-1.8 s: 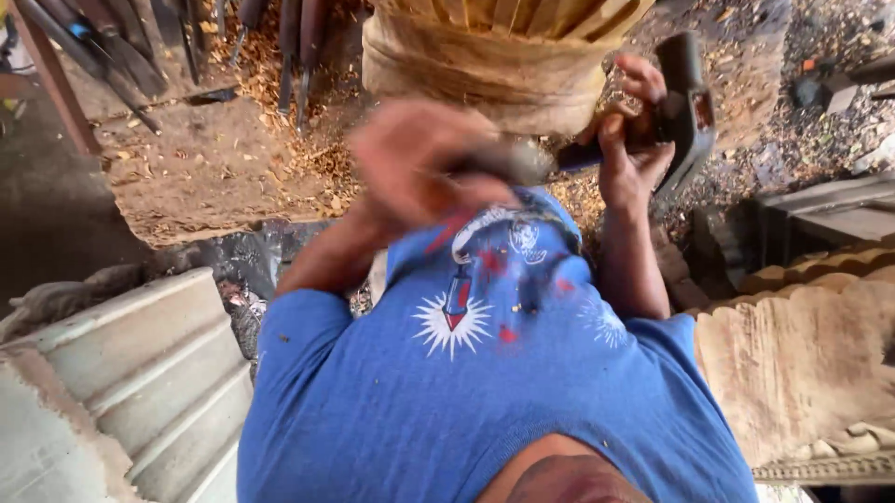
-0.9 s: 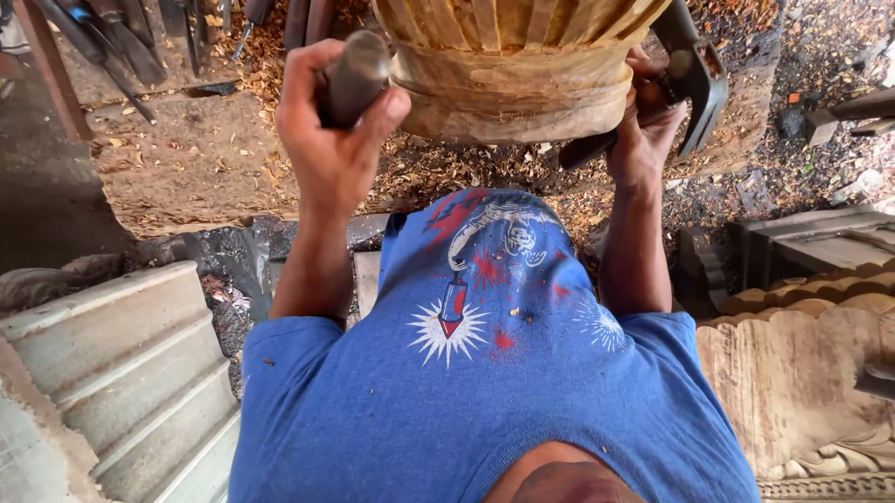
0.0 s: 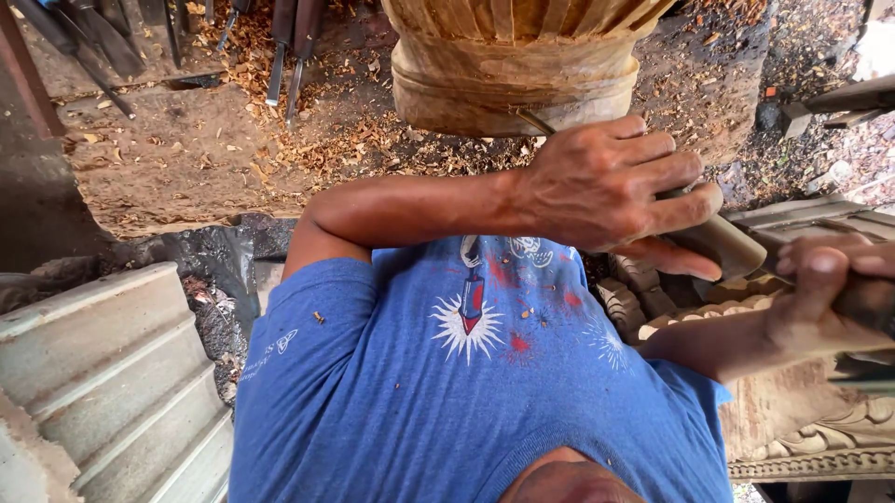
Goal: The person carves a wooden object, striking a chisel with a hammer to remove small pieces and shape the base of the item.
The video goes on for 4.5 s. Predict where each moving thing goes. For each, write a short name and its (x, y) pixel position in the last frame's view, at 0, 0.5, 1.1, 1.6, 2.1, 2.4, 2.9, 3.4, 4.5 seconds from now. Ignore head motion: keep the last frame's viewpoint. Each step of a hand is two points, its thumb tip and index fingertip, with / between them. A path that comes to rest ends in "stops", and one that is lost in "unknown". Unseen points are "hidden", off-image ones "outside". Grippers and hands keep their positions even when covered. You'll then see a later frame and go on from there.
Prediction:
claw hammer: (870, 300) (861, 321) (861, 321) (878, 307) (769, 272) (771, 262) (737, 184) (684, 112) (744, 133)
carved fluted wooden pedestal: (517, 59) (517, 59) (517, 59) (517, 59) (517, 59) (517, 59) (517, 59) (565, 85) (492, 58)
narrow chisel with gray-brown handle: (671, 210) (671, 204) (678, 204) (671, 203) (670, 207) (670, 208) (597, 287) (397, 64) (643, 236)
left hand: (701, 279)/(702, 186) (701, 269)/(710, 184) (701, 265)/(696, 186) (704, 266)/(699, 177) (697, 271)/(698, 185) (701, 275)/(698, 187) (606, 336)/(615, 269) (424, 93)/(428, 56) (672, 296)/(679, 221)
right hand: (830, 248)/(855, 255) (815, 253)/(821, 262) (790, 228)/(799, 237) (824, 226)/(840, 236) (801, 229)/(820, 238) (826, 226)/(849, 235) (677, 161)/(696, 159) (627, 121)/(643, 83) (677, 144)/(711, 138)

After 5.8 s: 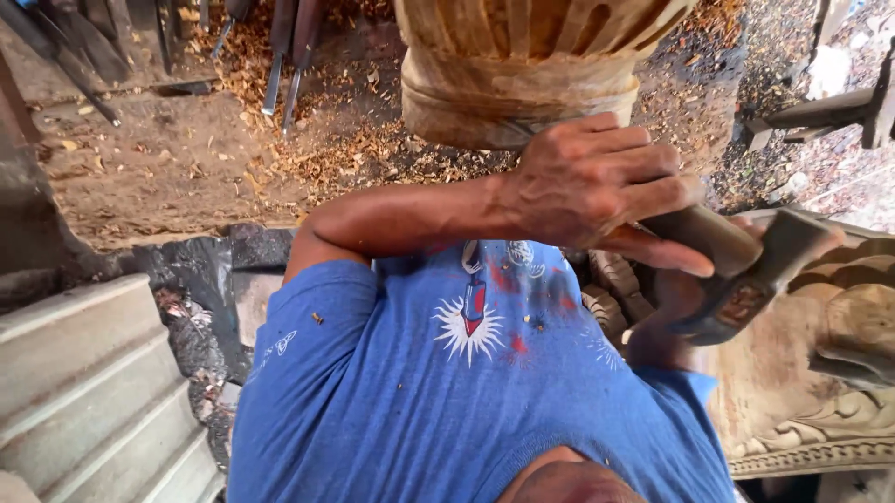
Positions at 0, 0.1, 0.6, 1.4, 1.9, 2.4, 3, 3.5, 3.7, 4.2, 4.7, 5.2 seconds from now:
claw hammer: (748, 286) (847, 326) (754, 288) (753, 290) (848, 331) (765, 281) (811, 335) (759, 310) (876, 373) (756, 307) (727, 269) (741, 218)
narrow chisel with gray-brown handle: (654, 212) (662, 215) (663, 214) (655, 218) (639, 217) (628, 247) (625, 231) (611, 234) (613, 234) (606, 235) (606, 292) (379, 114)
left hand: (686, 275)/(678, 195) (685, 277)/(679, 196) (686, 275)/(687, 193) (681, 281)/(679, 200) (672, 281)/(656, 200) (659, 321)/(660, 236) (660, 312)/(653, 220) (666, 311)/(643, 222) (661, 311)/(643, 224) (644, 313)/(632, 228) (623, 322)/(606, 239) (391, 148)/(370, 106)
right hand: (781, 245)/(768, 250) (804, 243)/(788, 248) (788, 248)/(778, 247) (769, 251)/(768, 244) (789, 251)/(792, 237) (730, 232)/(743, 238) (786, 269)/(817, 259) (783, 258)/(795, 248) (829, 277)/(833, 263) (779, 254)/(773, 251) (685, 206)/(689, 218) (694, 175)/(720, 174)

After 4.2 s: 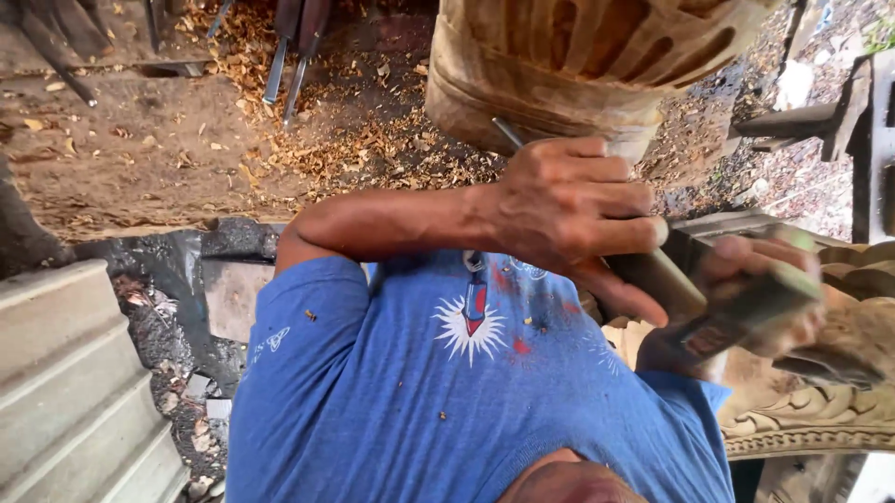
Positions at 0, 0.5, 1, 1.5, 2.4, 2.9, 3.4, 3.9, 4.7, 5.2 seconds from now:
claw hammer: (741, 314) (718, 278) (729, 228) (713, 194) (699, 175) (796, 238) (810, 276) (813, 268) (786, 272) (804, 278)
narrow chisel with gray-brown handle: (622, 245) (608, 294) (389, 110) outside (280, 9) stops
wide chisel with dark brown handle: (282, 34) (282, 34) (282, 34) (282, 34) (419, 101) (672, 201) (690, 191) (682, 188) (675, 193) (700, 209)
left hand: (644, 320)/(635, 236) (623, 329)/(610, 246) (398, 147)/(377, 103) (276, 3)/outside (430, 138)/(415, 85) (685, 247)/(669, 173) (708, 235)/(689, 167) (695, 226)/(683, 158) (689, 240)/(661, 175) (714, 251)/(707, 187)
right hand: (764, 264)/(759, 261) (680, 216)/(682, 227) (686, 185)/(710, 184) (685, 155)/(698, 159) (672, 127)/(706, 113) (742, 201)/(771, 198) (798, 233)/(808, 234) (762, 216)/(813, 224) (740, 224)/(783, 237) (781, 242)/(809, 254)

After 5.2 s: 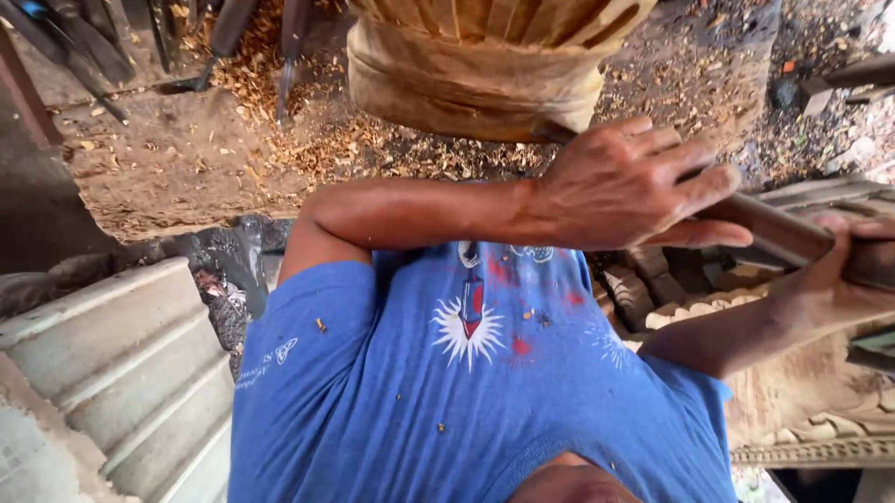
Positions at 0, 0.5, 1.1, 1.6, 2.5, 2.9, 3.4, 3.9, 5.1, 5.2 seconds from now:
claw hammer: (870, 263) (843, 273) (835, 278) (853, 284) (769, 260) (654, 174) (686, 86) (729, 99) (786, 162) (838, 213)
carved fluted wooden pedestal: (482, 61) (482, 61) (482, 61) (482, 61) (482, 61) (482, 61) (528, 67) (557, 58) (524, 75) (524, 75)
wide chisel with dark brown handle: (713, 198) (711, 193) (694, 203) (703, 205) (674, 201) (579, 278) (408, 90) (658, 260) (706, 208) (712, 213)
left hand: (731, 246)/(724, 171) (733, 233)/(718, 154) (717, 254)/(696, 176) (725, 250)/(706, 178) (702, 249)/(687, 176) (593, 304)/(571, 224) (385, 116)/(387, 37) (658, 293)/(677, 237) (725, 254)/(727, 180) (729, 257)/(735, 181)
right hand: (839, 221)/(876, 234) (822, 223)/(853, 226) (814, 216)/(833, 226) (801, 209)/(821, 214) (781, 224)/(812, 235) (598, 174)/(625, 168) (640, 105)/(661, 65) (659, 106)/(699, 78) (748, 180)/(758, 150) (777, 203)/(811, 184)

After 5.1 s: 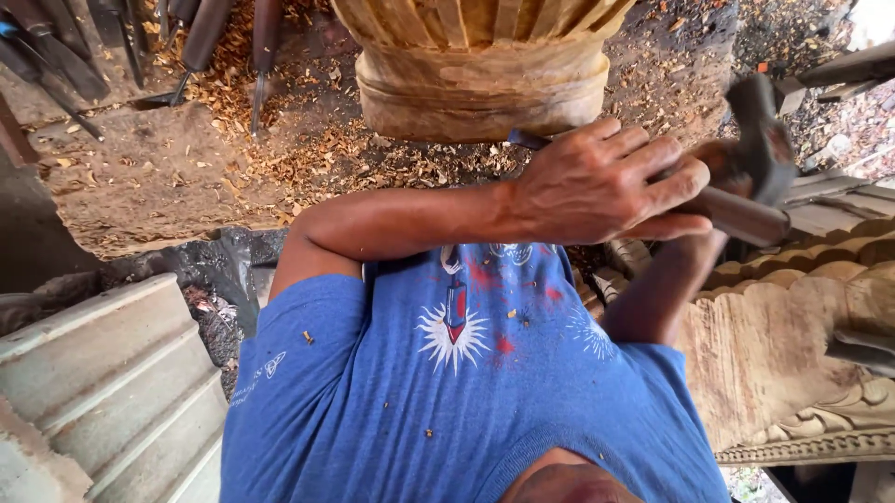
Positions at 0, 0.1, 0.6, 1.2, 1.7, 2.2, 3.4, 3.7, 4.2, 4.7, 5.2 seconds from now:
claw hammer: (758, 151) (808, 199) (857, 294) (858, 297) (813, 260) (840, 276) (811, 234) (848, 318) (784, 298) (769, 289) (811, 303)
wide chisel with dark brown handle: (678, 193) (684, 198) (695, 201) (703, 197) (676, 198) (671, 194) (657, 240) (665, 221) (671, 217) (671, 219) (669, 267)
left hand: (696, 236)/(697, 165) (700, 239)/(703, 165) (713, 240)/(699, 172) (718, 244)/(722, 164) (707, 240)/(698, 169) (706, 231)/(701, 161) (676, 293)/(675, 215) (689, 270)/(683, 193) (702, 268)/(685, 199) (696, 271)/(683, 201) (684, 309)/(683, 239)
right hand: (722, 169)/(731, 140) (750, 190)/(782, 172) (821, 253)/(848, 248) (823, 247)/(839, 255) (840, 235)/(844, 241) (802, 229)/(812, 230) (728, 203)/(781, 201) (823, 262)/(830, 266) (779, 258)/(790, 274) (766, 249)/(786, 267) (770, 243)/(802, 265)

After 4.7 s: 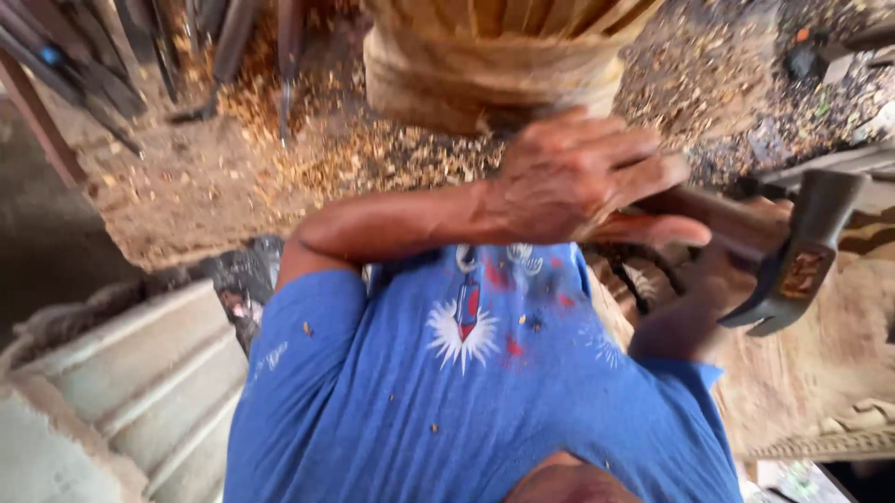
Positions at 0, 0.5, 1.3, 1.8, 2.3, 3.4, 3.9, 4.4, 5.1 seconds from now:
claw hammer: (797, 258) (841, 272) (806, 276) (865, 281) (838, 305) (837, 302) (845, 287) (863, 287) (681, 120)
carved fluted wooden pedestal: (498, 59) (498, 59) (498, 59) (498, 59) (498, 59) (498, 59) (498, 59) (498, 59) (550, 84)
wide chisel with dark brown handle: (664, 196) (667, 246) (666, 206) (656, 223) (659, 217) (672, 216) (672, 201) (665, 197) (421, 118)
left hand: (695, 250)/(676, 176) (686, 291)/(680, 216) (699, 256)/(678, 185) (680, 266)/(657, 193) (696, 264)/(665, 191) (707, 264)/(677, 195) (701, 250)/(669, 179) (695, 239)/(660, 169) (486, 160)/(404, 73)
right hand: (791, 216)/(815, 234) (792, 209)/(830, 231) (804, 232)/(827, 233) (857, 246)/(873, 233) (803, 242)/(796, 242) (817, 242)/(822, 255) (816, 221)/(837, 231) (797, 216)/(833, 220) (642, 106)/(661, 79)

